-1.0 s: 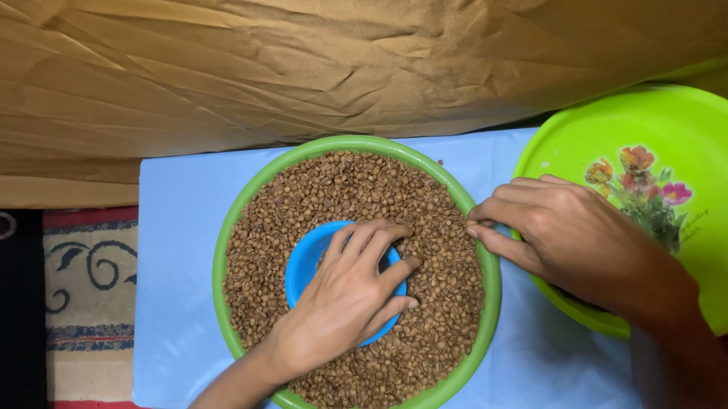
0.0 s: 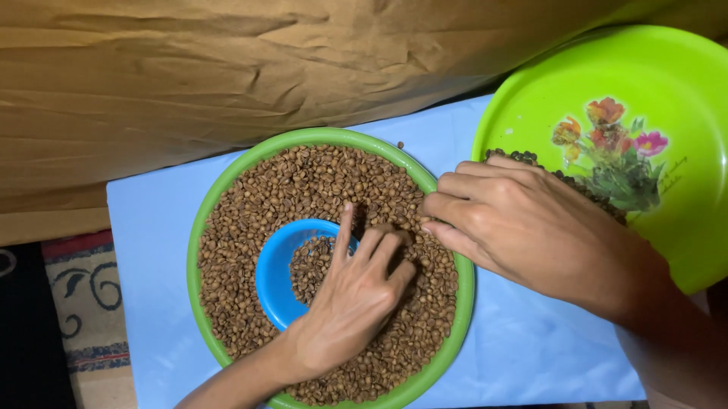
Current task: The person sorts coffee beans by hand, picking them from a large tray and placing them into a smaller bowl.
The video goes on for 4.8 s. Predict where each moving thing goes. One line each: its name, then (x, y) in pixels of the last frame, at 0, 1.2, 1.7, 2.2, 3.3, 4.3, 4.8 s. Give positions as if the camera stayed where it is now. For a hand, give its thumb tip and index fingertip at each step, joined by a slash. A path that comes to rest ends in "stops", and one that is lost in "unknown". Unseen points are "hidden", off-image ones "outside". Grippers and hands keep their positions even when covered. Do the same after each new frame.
left hand: (406, 282)/(406, 263) (337, 316)/(340, 302) (307, 302)/(312, 280) (330, 326)/(338, 297) (338, 357)/(339, 350) (355, 349)/(360, 327) (346, 361)/(350, 347)
right hand: (444, 235)/(445, 222) (421, 253)/(430, 240) (372, 288)/(361, 265) (463, 307)/(459, 284) (466, 311)/(466, 298) (401, 308)/(404, 298) (401, 309)/(396, 293)

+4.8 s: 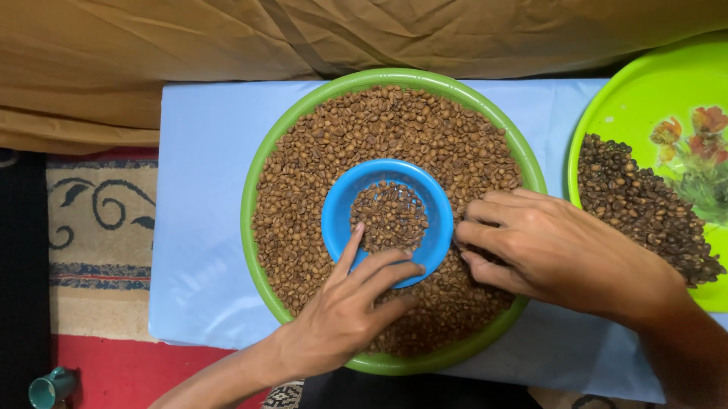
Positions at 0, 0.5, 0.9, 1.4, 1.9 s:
left hand: (404, 311)/(408, 299) (348, 244)/(375, 218) (370, 292)/(372, 283) (402, 313)/(401, 304) (398, 314)/(395, 312)
right hand: (473, 266)/(467, 250) (452, 274)/(435, 253) (438, 316)/(442, 309) (460, 318)/(457, 302) (444, 334)/(451, 327)

